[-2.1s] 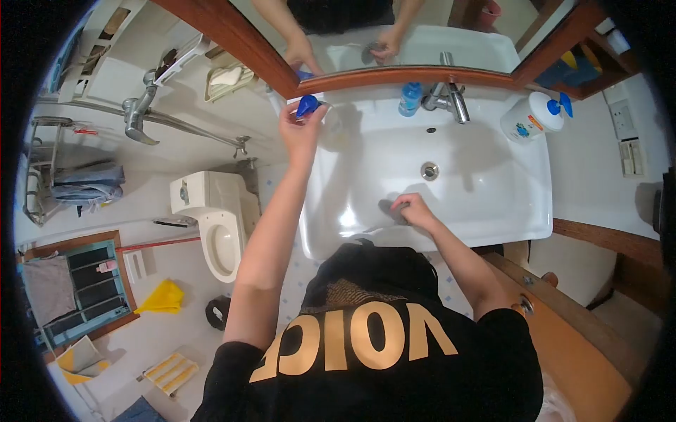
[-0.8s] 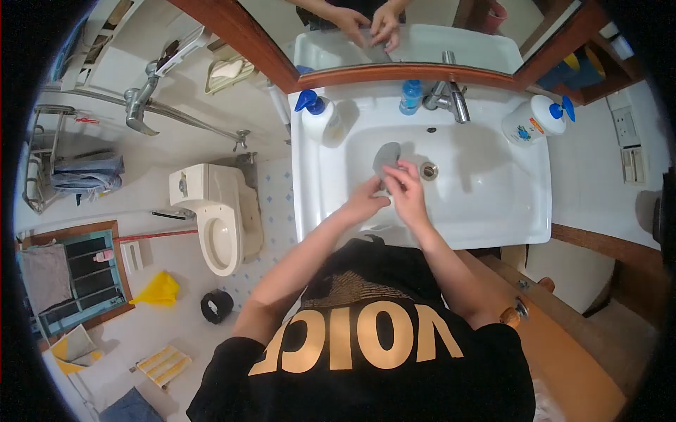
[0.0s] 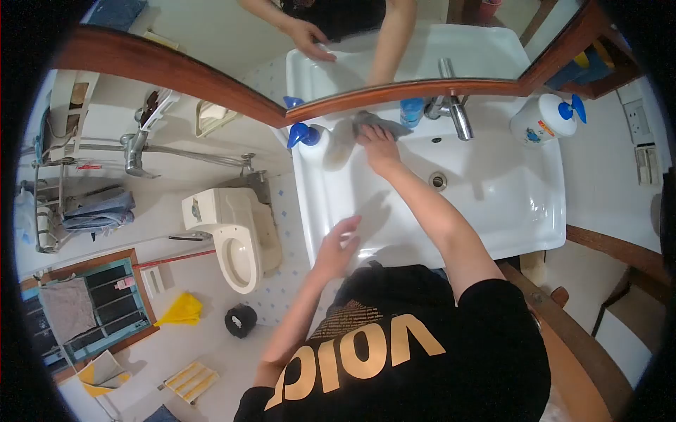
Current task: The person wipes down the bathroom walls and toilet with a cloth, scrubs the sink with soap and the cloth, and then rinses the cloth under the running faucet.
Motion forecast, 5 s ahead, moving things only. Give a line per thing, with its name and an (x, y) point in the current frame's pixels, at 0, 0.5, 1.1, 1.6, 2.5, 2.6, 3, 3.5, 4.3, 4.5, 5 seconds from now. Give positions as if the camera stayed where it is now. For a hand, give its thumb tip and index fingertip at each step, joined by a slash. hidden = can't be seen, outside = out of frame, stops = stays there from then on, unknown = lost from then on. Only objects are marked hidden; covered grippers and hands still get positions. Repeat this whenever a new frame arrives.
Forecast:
gray cleaning cloth: (372, 126) (411, 143) (409, 127) (421, 121) (425, 114) (418, 113) (418, 122) (403, 110) (433, 138) (442, 135) (459, 132)
small blue bottle: (411, 111) (412, 112) (382, 153) (371, 163) (383, 167) (382, 170) (381, 171) (376, 184) (387, 133) (388, 122) (394, 116)
left hand: (357, 239)/(358, 218) (423, 121)/(405, 100) (395, 162)/(380, 142) (384, 172)/(364, 156) (396, 176)/(374, 147) (394, 177)/(372, 147) (395, 184)/(369, 146) (382, 184)/(358, 158) (395, 144)/(389, 116) (398, 133)/(387, 107) (406, 124)/(389, 101)
right hand: (370, 148)/(362, 137) (379, 148)/(379, 129) (404, 134)/(404, 116) (416, 134)/(417, 124) (412, 121)/(418, 105) (409, 121)/(413, 110) (418, 133)/(412, 124) (406, 115)/(417, 101) (437, 146)/(438, 132) (444, 138)/(450, 125) (458, 142)/(451, 120)

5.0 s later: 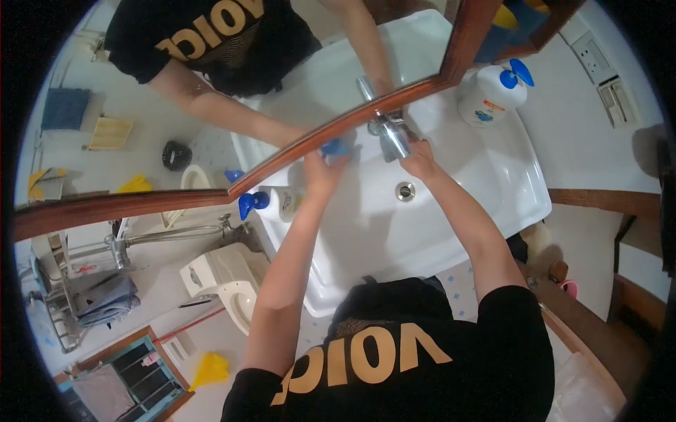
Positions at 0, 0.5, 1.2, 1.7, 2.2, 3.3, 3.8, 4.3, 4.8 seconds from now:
gray cleaning cloth: (407, 140) (413, 115) (439, 118) (443, 116) (494, 141) (505, 196) (408, 252) (455, 199) (525, 183)
left hand: (348, 155)/(324, 137) (326, 266)/(300, 248) (331, 273)/(310, 254) (330, 268)/(309, 249) (333, 264)/(315, 244) (327, 276)/(315, 263) (321, 290)/(310, 277) (315, 289)/(306, 278) (321, 283)/(313, 270)
right hand: (408, 151)/(395, 130) (415, 129)/(413, 110) (436, 133)/(434, 117) (440, 125)/(442, 110) (487, 153)/(495, 139) (504, 202)/(508, 202) (407, 264)/(410, 256) (459, 203)/(464, 197) (516, 205)/(525, 192)

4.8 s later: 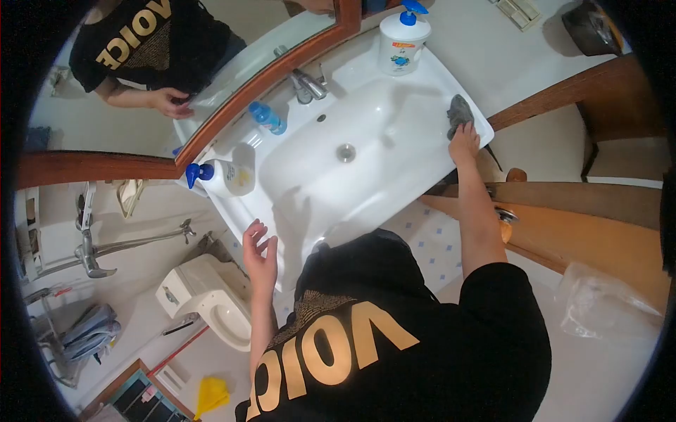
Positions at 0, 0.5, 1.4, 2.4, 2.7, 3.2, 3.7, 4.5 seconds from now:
gray cleaning cloth: (459, 115) (456, 120) (336, 212) (293, 233) (308, 237) (263, 225) (282, 197) (366, 124)
left hand: (274, 239)/(262, 227) (272, 258)/(259, 249) (247, 280)/(232, 275) (246, 293)/(232, 288) (241, 292)/(227, 287) (237, 295)/(223, 291) (238, 278)/(223, 271) (242, 261)/(229, 253)
right hand: (456, 137)/(462, 124) (450, 141)/(457, 130) (350, 229)/(342, 229) (319, 246)/(307, 251) (323, 257)/(315, 258) (283, 251)/(268, 243) (287, 224)/(281, 206) (373, 132)/(366, 121)

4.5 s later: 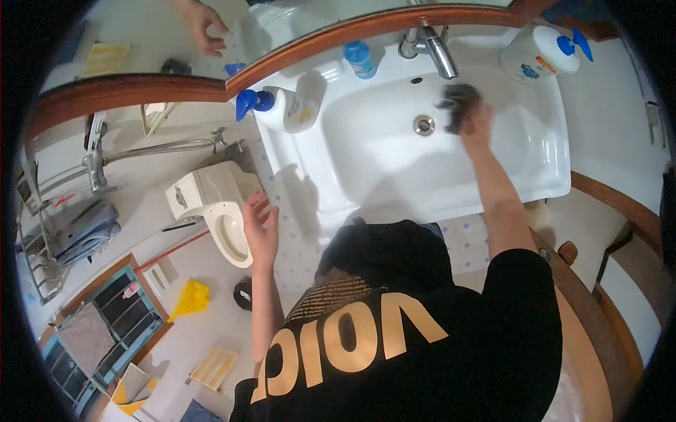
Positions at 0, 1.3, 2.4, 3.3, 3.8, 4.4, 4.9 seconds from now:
gray cleaning cloth: (458, 107) (319, 184) (440, 92) (431, 106) (425, 87) (426, 104) (453, 95)
left hand: (275, 210)/(263, 197) (280, 223)/(266, 211) (294, 204)/(282, 191) (303, 205)/(290, 191) (333, 180)/(324, 160) (403, 134)/(401, 114) (443, 83)/(436, 82)
right hand: (462, 118)/(460, 103) (324, 190)/(315, 181) (444, 94)/(439, 69) (439, 82)/(437, 84) (452, 77)/(440, 72) (446, 72)/(431, 76) (464, 98)/(456, 91)

